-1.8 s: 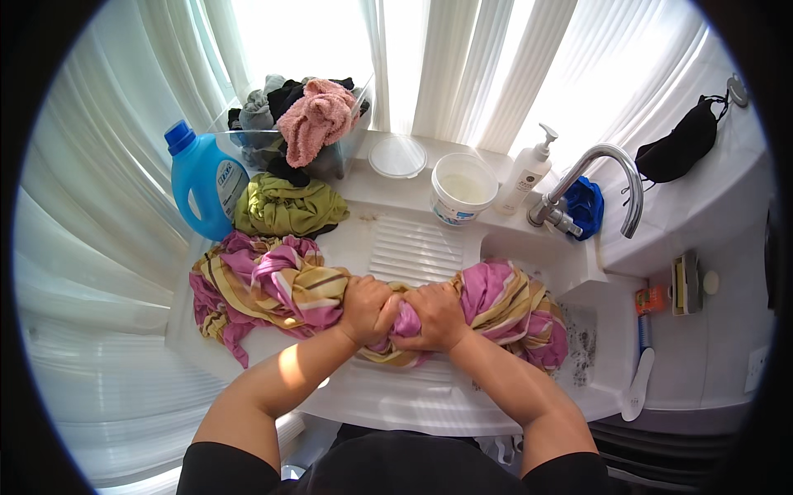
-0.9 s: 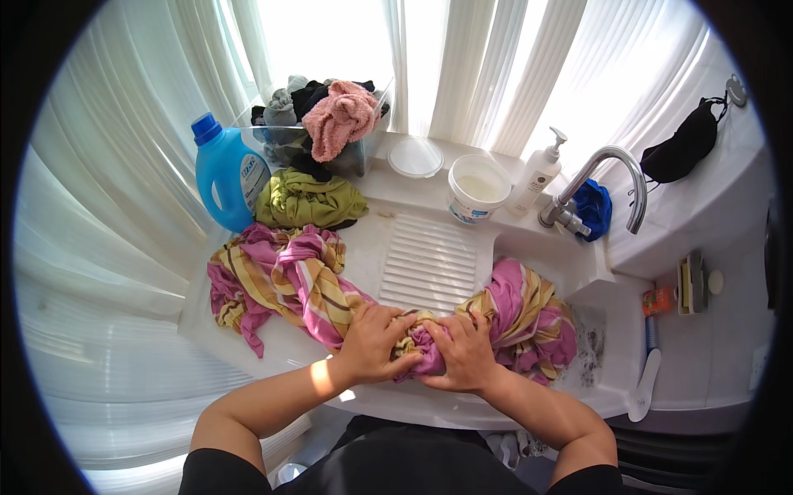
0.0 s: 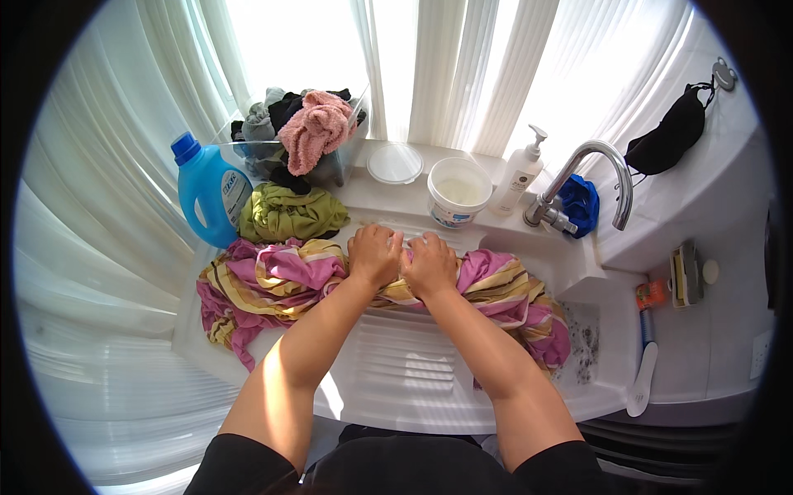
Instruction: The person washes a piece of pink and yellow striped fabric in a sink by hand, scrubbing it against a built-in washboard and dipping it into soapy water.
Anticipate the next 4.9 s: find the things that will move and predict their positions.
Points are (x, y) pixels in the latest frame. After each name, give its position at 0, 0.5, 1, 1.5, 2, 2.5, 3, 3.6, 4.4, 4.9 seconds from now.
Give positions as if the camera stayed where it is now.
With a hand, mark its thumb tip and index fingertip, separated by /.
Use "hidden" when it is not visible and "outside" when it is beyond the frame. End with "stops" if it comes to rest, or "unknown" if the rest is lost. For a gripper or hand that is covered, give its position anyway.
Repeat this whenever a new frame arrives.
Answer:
pink and yellow striped fabric: (372, 291) (380, 298) (394, 293) (371, 309) (380, 322) (385, 286) (389, 291) (380, 294) (369, 317) (379, 288)
left hand: (399, 231)/(391, 239) (402, 267)/(392, 276) (381, 320)/(380, 267) (240, 259)/(224, 263) (407, 277)/(391, 262) (424, 251)/(401, 255) (407, 257)/(394, 254) (398, 250)/(392, 251) (408, 345)/(405, 313) (398, 273)/(380, 249)
right hand: (402, 256)/(412, 255) (400, 287)/(411, 278) (501, 309)/(508, 285) (449, 286)/(457, 288) (407, 301)/(434, 262) (429, 262)/(444, 259) (410, 284)/(426, 268) (413, 263)/(424, 257) (413, 370)/(422, 331) (430, 272)/(443, 251)

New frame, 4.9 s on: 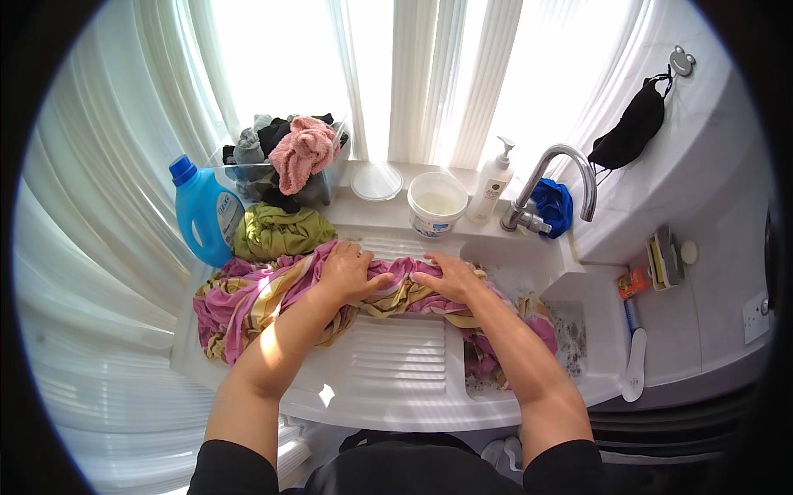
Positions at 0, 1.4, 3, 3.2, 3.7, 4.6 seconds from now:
pink and yellow striped fabric: (369, 295) (353, 337) (351, 333) (361, 320) (350, 326) (351, 317)
left hand: (386, 278)/(368, 258) (398, 382)/(393, 358) (399, 378)/(389, 348) (393, 310)/(383, 296) (401, 324)/(390, 319) (405, 338)/(398, 305)
right hand: (416, 276)/(427, 256) (407, 392)/(411, 354) (405, 353)/(415, 354) (405, 292)/(411, 292) (392, 336)/(402, 313) (403, 354)/(407, 319)

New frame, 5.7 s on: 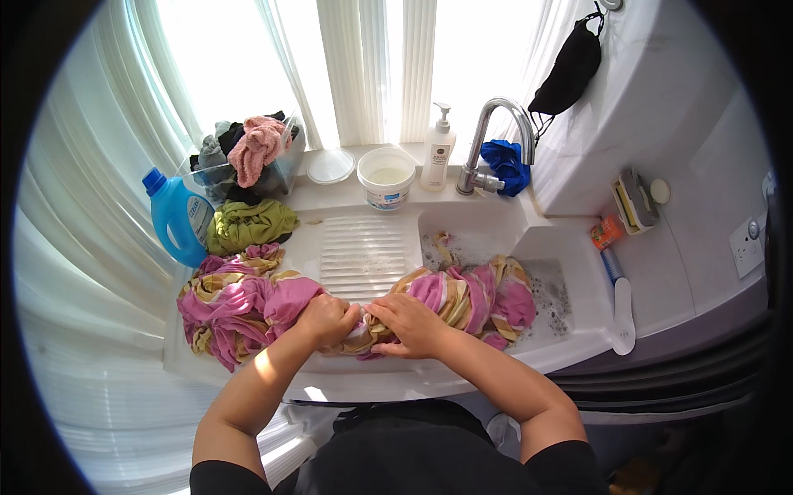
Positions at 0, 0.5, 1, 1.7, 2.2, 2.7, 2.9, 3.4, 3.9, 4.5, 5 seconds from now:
pink and yellow striped fabric: (347, 316) (356, 315) (385, 312) (382, 315) (386, 314) (386, 291) (380, 284) (376, 292) (402, 289) (379, 281) (375, 281)
left hand: (355, 308)/(341, 314) (415, 343)/(418, 292) (407, 337)/(420, 291) (406, 333)/(420, 288) (405, 340)/(420, 292) (399, 321)/(373, 269) (395, 286)/(377, 257) (379, 264)/(381, 282) (457, 307)/(446, 267) (447, 272)/(450, 250) (448, 274)/(446, 256)
right hand: (377, 344)/(372, 302) (444, 326)/(456, 305) (479, 304)/(477, 298) (454, 299)/(447, 285) (457, 337)/(451, 301) (435, 263)/(461, 260) (453, 232)/(451, 232) (481, 285)/(481, 277) (557, 259)/(562, 253) (449, 312)/(463, 265) (456, 296)/(461, 273)

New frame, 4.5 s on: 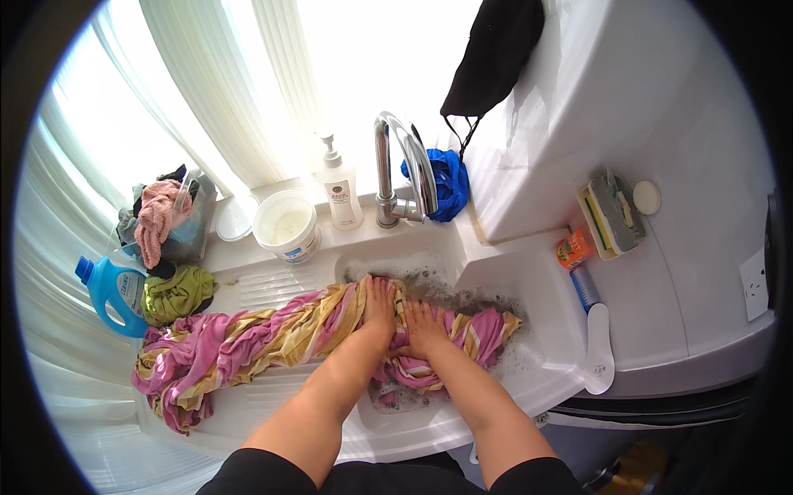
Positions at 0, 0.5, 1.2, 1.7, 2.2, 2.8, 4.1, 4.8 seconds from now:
pink and yellow striped fabric: (316, 328) (313, 327) (313, 323) (328, 327) (314, 321) (280, 332) (273, 351) (272, 348)
left hand: (390, 310)/(393, 284) (391, 312)/(389, 291) (391, 333)/(405, 291) (396, 322)/(395, 301) (374, 309)/(375, 282) (264, 341)/(265, 309) (272, 301)/(251, 285) (282, 310)/(270, 303)
right hand: (393, 356)/(407, 302) (402, 335)/(407, 309) (454, 336)/(452, 326) (409, 365)/(404, 309) (415, 328)/(434, 288) (402, 308)/(404, 267) (302, 304)/(327, 255) (302, 322)/(303, 295)

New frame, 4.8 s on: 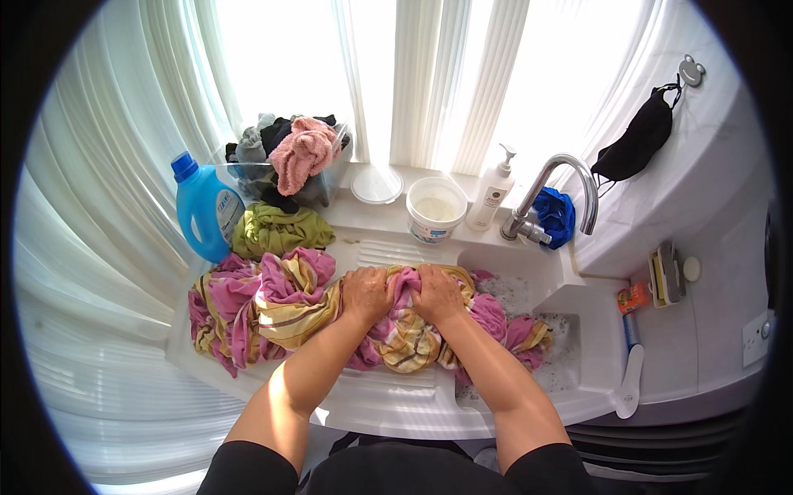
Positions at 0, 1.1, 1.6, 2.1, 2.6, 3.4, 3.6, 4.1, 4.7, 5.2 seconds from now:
pink and yellow striped fabric: (369, 316) (373, 325) (361, 326) (356, 333) (357, 346) (336, 330) (346, 305) (364, 311) (364, 315) (356, 318)
left hand: (397, 282)/(383, 273) (401, 290)/(389, 286) (398, 313)/(384, 311) (401, 353)/(391, 347) (382, 375)/(370, 358) (353, 311)/(326, 311) (350, 270)/(333, 275) (382, 266)/(375, 264) (403, 290)/(385, 282) (390, 272)/(376, 274)
right hand: (409, 299)/(416, 275) (402, 308)/(414, 295) (395, 330)/(410, 313) (409, 367)/(415, 340) (399, 381)/(409, 372) (408, 325)/(418, 302) (396, 294)/(405, 275) (388, 281)/(399, 274) (404, 304)/(408, 285) (390, 300)/(402, 280)

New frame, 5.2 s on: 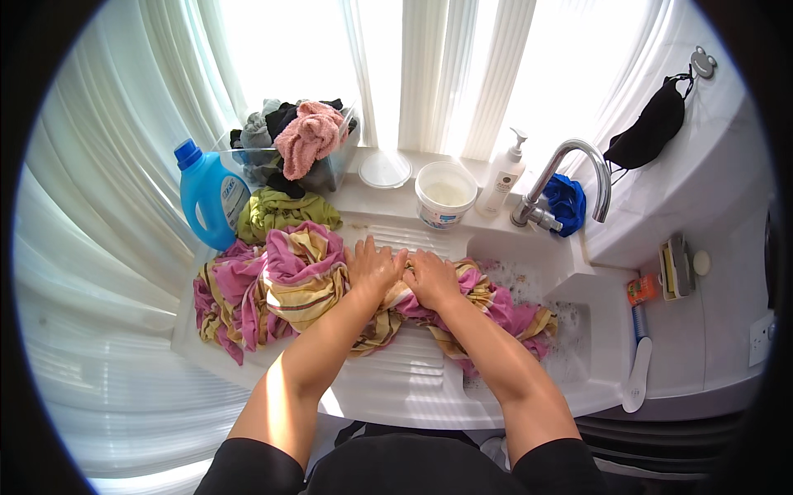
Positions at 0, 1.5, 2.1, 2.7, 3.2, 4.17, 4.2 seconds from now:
pink and yellow striped fabric: (365, 307) (356, 305) (355, 299) (354, 294) (351, 298) (357, 315) (356, 312)
left hand: (401, 260)/(386, 262) (395, 284)/(386, 286) (399, 266)/(389, 269) (406, 256)/(394, 260) (402, 281)/(393, 285) (408, 356)/(401, 338) (408, 338)/(400, 329)
right hand: (400, 288)/(412, 268) (407, 294)/(414, 288) (405, 284)/(416, 272) (408, 275)/(419, 271) (399, 312)/(414, 291) (401, 364)/(410, 336) (401, 351)/(411, 328)

